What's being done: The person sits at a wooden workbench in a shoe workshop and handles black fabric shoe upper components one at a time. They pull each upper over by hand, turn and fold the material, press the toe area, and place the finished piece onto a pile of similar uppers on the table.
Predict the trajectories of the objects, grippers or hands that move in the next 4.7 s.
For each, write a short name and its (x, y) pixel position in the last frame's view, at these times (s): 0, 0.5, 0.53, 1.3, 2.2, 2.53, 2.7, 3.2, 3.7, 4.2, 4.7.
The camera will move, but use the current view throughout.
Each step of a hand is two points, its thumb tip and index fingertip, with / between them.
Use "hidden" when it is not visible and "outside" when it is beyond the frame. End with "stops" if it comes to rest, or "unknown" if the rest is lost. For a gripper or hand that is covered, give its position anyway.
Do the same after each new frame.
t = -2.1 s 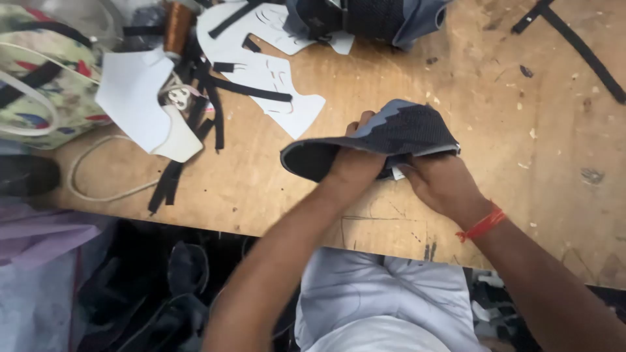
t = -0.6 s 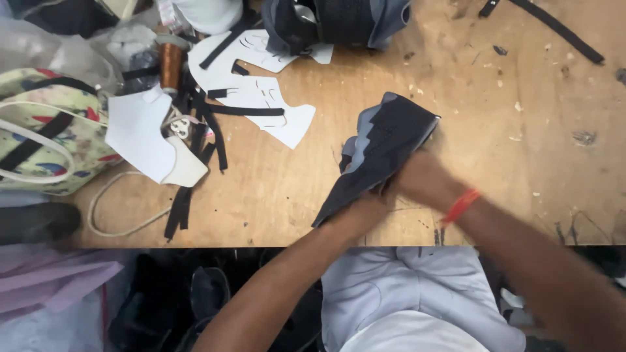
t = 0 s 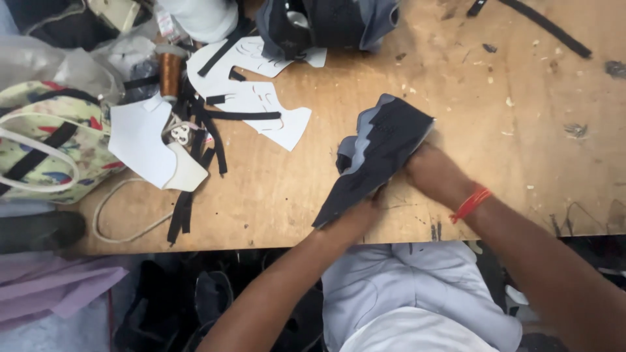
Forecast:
black and grey knit shoe upper: (379, 152) (383, 135) (381, 136) outside stops
black and grey knit shoe upper: (350, 22) (350, 22) (350, 22) (350, 22) hidden hidden hidden (381, 238) (320, 198) (358, 140) (369, 137)
left hand: (386, 183)/(385, 165) (401, 262)/(428, 240) (391, 247)/(408, 224) (312, 204)/(301, 175) unknown
right hand: (406, 167)/(394, 150) (429, 165)/(408, 162) (428, 166)/(409, 164) (458, 218)/(458, 200) unknown

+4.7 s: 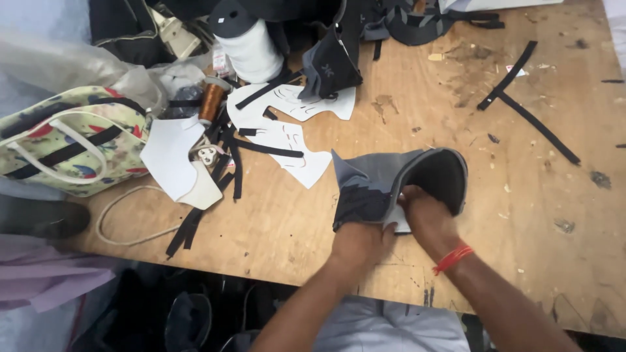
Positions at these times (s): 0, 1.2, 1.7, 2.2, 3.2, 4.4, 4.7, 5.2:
black and grey knit shoe upper: (391, 188) (402, 215) (412, 220) (389, 185) (389, 205) (432, 204) (420, 193) (384, 185)
left hand: (394, 227)/(384, 226) (407, 265)/(418, 248) (422, 245)/(432, 219) (361, 207)/(369, 187) (384, 209)/(387, 206) (422, 230)/(449, 196) (394, 224)/(401, 211) (386, 202)/(383, 190)
right hand: (402, 203)/(405, 200) (395, 204)/(391, 202) (403, 220)/(397, 206) (411, 240)/(396, 217) (401, 226)/(392, 208) (414, 210)/(411, 197) (424, 208)/(414, 192) (385, 226)/(373, 203)

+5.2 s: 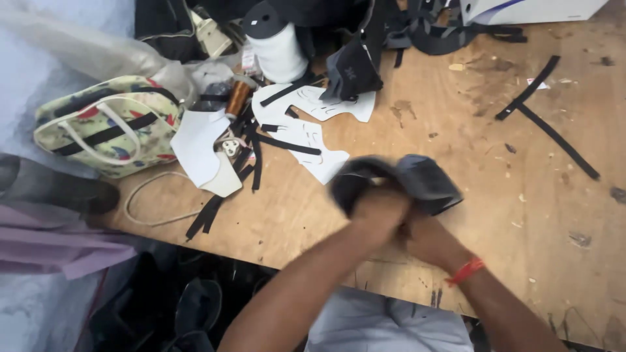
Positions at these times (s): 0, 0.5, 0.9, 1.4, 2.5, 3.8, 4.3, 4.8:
black and grey knit shoe upper: (399, 182) (382, 203) (397, 202) (406, 196) (397, 217) (370, 216) (414, 204) (426, 211)
left hand: (399, 201)/(397, 189) (378, 215)/(383, 187) (407, 218)/(406, 194) (408, 196)/(409, 187) (392, 234)/(407, 207) (418, 258)/(419, 227) (400, 230)/(402, 204) (393, 221)/(391, 200)
right hand: (397, 225)/(387, 201) (393, 220)/(389, 196) (418, 218)/(409, 198) (429, 214)/(422, 207) (400, 248)/(408, 213) (415, 197)/(408, 170) (400, 235)/(390, 228) (423, 221)/(409, 208)

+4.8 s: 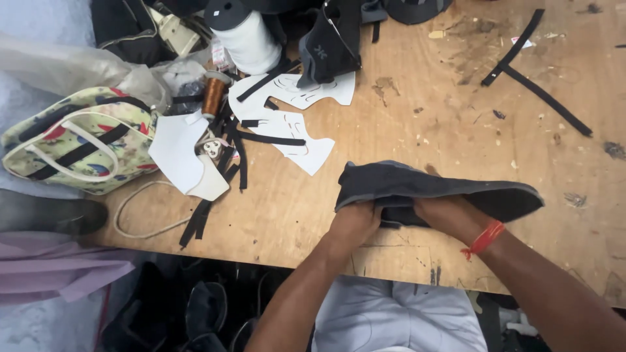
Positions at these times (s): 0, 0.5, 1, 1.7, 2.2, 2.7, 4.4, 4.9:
black and grey knit shoe upper: (416, 191) (426, 191) (423, 182) (422, 174) (426, 183) (437, 189) outside outside
black and grey knit shoe upper: (330, 44) (330, 44) (330, 44) (330, 44) (330, 44) (330, 44) hidden (345, 37)
left hand: (382, 205)/(378, 183) (384, 207)/(386, 180) (390, 210)/(390, 180) (383, 223)/(383, 203) (425, 247)/(416, 196) (422, 268)/(416, 223) unknown
right hand: (413, 200)/(398, 189) (401, 185)/(404, 164) (415, 183)/(406, 170) (422, 195)/(414, 177) (437, 240)/(404, 225) (417, 215)/(414, 201) unknown

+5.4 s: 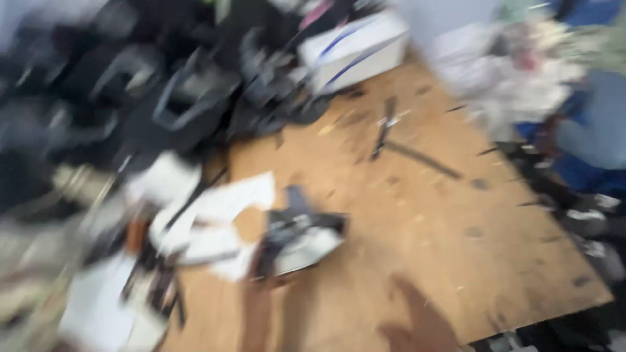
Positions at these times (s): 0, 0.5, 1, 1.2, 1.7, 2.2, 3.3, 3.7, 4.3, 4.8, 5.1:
black and grey knit shoe upper: (298, 240) (375, 339) (379, 316) (331, 256) (318, 259) (330, 232) (327, 255) (338, 221) (343, 250) (339, 250) (337, 245)
left hand: (322, 292)/(313, 265) outside/(309, 325) (210, 290)/(214, 266) outside/(279, 347) (327, 290)/(317, 263) (319, 280)/(320, 265) (341, 281)/(326, 260) (342, 284)/(329, 264) (338, 278)/(328, 256) (343, 290)/(339, 267) (337, 283)/(334, 267)

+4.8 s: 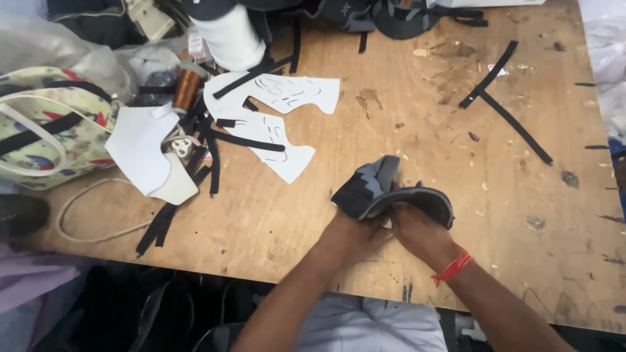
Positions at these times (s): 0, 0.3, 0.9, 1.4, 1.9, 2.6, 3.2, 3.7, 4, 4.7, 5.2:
black and grey knit shoe upper: (389, 194) (387, 187) (373, 167) (373, 192) (377, 185) (385, 190) (414, 206) (352, 197) (361, 204) (362, 193) (365, 192)
left hand: (390, 231)/(391, 209) (384, 222)/(383, 207) (359, 201)/(361, 196) (376, 236)/(372, 209) (365, 207)/(370, 189) (363, 241)/(368, 225) (400, 257)/(405, 243) (352, 207)/(356, 200) (360, 213)/(364, 203) (369, 206)/(371, 189) (367, 208)/(372, 188)
right hand: (391, 214)/(388, 204) (385, 209)/(388, 210) (388, 226)/(386, 196) (386, 226)/(379, 206) (385, 220)/(380, 199) (392, 211)/(386, 200) (393, 226)/(385, 206) (373, 213)/(377, 205) (377, 213)/(372, 198) (390, 211)/(391, 209) (381, 217)/(379, 213)

